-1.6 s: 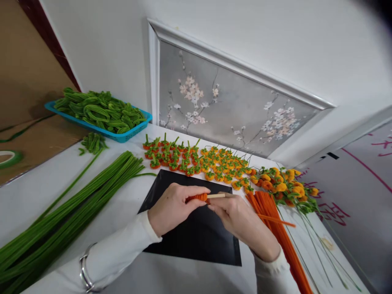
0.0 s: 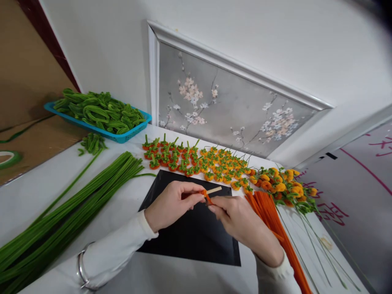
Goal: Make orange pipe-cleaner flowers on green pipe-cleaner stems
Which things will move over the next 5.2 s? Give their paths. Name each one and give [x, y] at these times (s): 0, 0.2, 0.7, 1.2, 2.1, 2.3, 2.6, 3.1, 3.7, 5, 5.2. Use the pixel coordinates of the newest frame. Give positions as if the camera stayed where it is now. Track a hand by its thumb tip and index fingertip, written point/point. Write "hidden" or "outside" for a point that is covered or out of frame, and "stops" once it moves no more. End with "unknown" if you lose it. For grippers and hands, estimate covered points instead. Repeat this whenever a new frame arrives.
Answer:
thin wooden stick: [210, 191] [209, 193] [212, 202] [215, 211] [209, 202] [214, 207] [216, 212] [207, 188] [216, 205] hidden hidden
orange pipe cleaner: [206, 196] [206, 199] [206, 202] [203, 207] [204, 203] [207, 205] [206, 209] [202, 193] [208, 204] [204, 197] [205, 204]
left hand: [204, 195]/[209, 194] [201, 197]/[208, 193] [203, 202]/[209, 202] [203, 209]/[212, 208] [202, 202]/[209, 201] [204, 206]/[211, 206] [205, 212]/[212, 218] [198, 194]/[204, 187] [205, 206]/[213, 208] [207, 192]/[204, 204] [206, 195]/[203, 201]
right hand: [213, 205]/[213, 215] [215, 211]/[216, 221] [218, 197]/[211, 196] [214, 202]/[216, 213] [217, 205]/[211, 210] [217, 195]/[214, 198] [212, 197]/[220, 209] [212, 209]/[224, 225] [217, 190]/[213, 193] [208, 191]/[209, 202] [207, 191]/[206, 202]

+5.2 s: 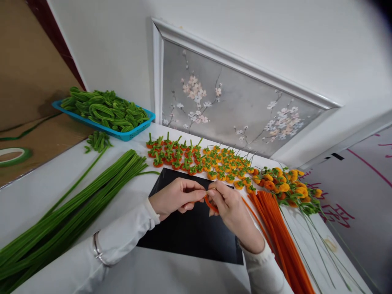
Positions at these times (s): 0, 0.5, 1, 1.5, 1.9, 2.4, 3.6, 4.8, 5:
thin wooden stick: hidden [208, 188] [207, 188] [204, 184] [201, 181] [202, 187] [207, 187] [212, 195] [212, 193]
orange pipe cleaner: [208, 202] [203, 190] [201, 189] [200, 188] [197, 185] [200, 190] [202, 190] [202, 193] [200, 192]
left hand: [209, 193]/[206, 199] [202, 195]/[208, 190] [202, 189]/[203, 191] [201, 192]/[206, 185] [196, 183]/[202, 182] [197, 188]/[202, 188] [198, 187]/[206, 184] [202, 194]/[210, 193] [201, 193]/[211, 186]
right hand: [210, 189]/[209, 200] [213, 186]/[209, 192] [212, 186]/[207, 192] [210, 186]/[206, 191] [203, 194]/[198, 196] [208, 193]/[200, 194] [209, 205]/[211, 216] [217, 194]/[207, 198] [214, 194]/[206, 200]

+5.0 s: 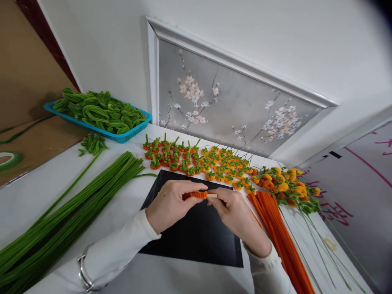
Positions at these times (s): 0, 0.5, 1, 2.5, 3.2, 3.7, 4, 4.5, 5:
thin wooden stick: [211, 196] [206, 191] [211, 200] [156, 188] [212, 192] [208, 185] [209, 185] [206, 183] [211, 192]
orange pipe cleaner: [198, 195] [201, 194] [203, 198] [201, 195] [198, 193] [196, 189] [203, 187] [202, 188] [203, 195]
left hand: [199, 196]/[209, 189] [194, 190]/[205, 189] [198, 196]/[207, 198] [197, 192]/[206, 194] [203, 198]/[209, 188] [198, 193]/[206, 184] [203, 188]/[211, 185] [204, 189]/[204, 199] [212, 200]/[214, 199]
right hand: [212, 197]/[205, 203] [210, 206]/[207, 210] [212, 191]/[208, 194] [209, 197]/[204, 201] [213, 189]/[214, 204] [210, 194]/[205, 201] [213, 194]/[208, 201] [210, 195]/[206, 198] [208, 195]/[209, 192]

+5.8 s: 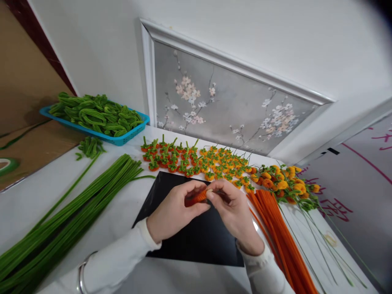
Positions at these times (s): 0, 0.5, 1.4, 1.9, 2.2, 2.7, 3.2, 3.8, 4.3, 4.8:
thin wooden stick: [209, 189] [211, 192] hidden hidden hidden hidden hidden [210, 199] [222, 192] [210, 202]
orange pipe cleaner: [198, 197] [203, 196] [198, 195] [206, 186] [201, 190] [206, 192] [202, 197] [199, 199] [189, 192] [197, 199]
left hand: [210, 204]/[211, 193] [209, 202]/[211, 205] [206, 200]/[211, 197] [196, 189]/[199, 186] [199, 196]/[202, 185] [198, 194]/[202, 194] [204, 200]/[209, 194] [202, 201]/[204, 205] [198, 195]/[199, 193] [203, 203]/[209, 199]
right hand: [209, 193]/[206, 193] [207, 194]/[205, 196] [213, 192]/[206, 194] [227, 186]/[227, 185] [222, 190]/[221, 190] [218, 192]/[215, 192] [212, 197]/[207, 197] [221, 199]/[216, 200] [243, 198]/[241, 201] [219, 207]/[217, 196]

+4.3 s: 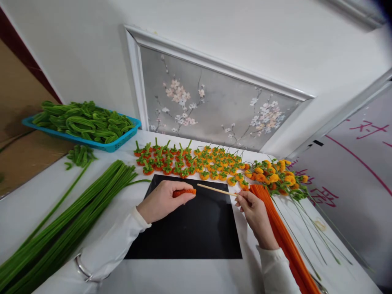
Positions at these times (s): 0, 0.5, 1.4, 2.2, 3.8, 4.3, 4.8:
thin wooden stick: [217, 190] [209, 197] stops
orange pipe cleaner: [185, 193] [193, 199] [197, 196] [194, 199] hidden hidden [193, 206]
green pipe cleaner: hidden hidden hidden hidden hidden outside [143, 113]
left hand: [193, 195]/[195, 193] [198, 202]/[204, 198] [199, 199]/[202, 195] [200, 200]/[206, 201] unknown
right hand: [238, 195]/[236, 198] [214, 205]/[212, 194] [217, 203]/[210, 199] [211, 202]/[202, 198] [35, 249]/[46, 248] [32, 251]/[31, 257] [132, 133]/[111, 122]

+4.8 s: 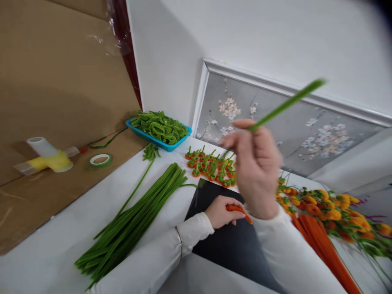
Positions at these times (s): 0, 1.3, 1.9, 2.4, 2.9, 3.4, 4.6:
orange pipe cleaner: [239, 210] [238, 191] [241, 195] [244, 204] [248, 207] [247, 205] [248, 211]
green pipe cleaner: [260, 123] [272, 209] [271, 209] [267, 213] [334, 256] [329, 252] [326, 249]
left hand: [246, 208]/[244, 205] [247, 195]/[243, 191] [248, 198]/[246, 195] [253, 208]/[254, 207] [254, 217]/[254, 202] [253, 210]/[253, 208] [257, 220]/[258, 211]
right hand: [242, 137]/[232, 127] [283, 219]/[276, 212] [283, 218]/[275, 214] [277, 218]/[269, 214] [278, 218]/[268, 214] [275, 217]/[266, 213] [274, 218]/[266, 218]

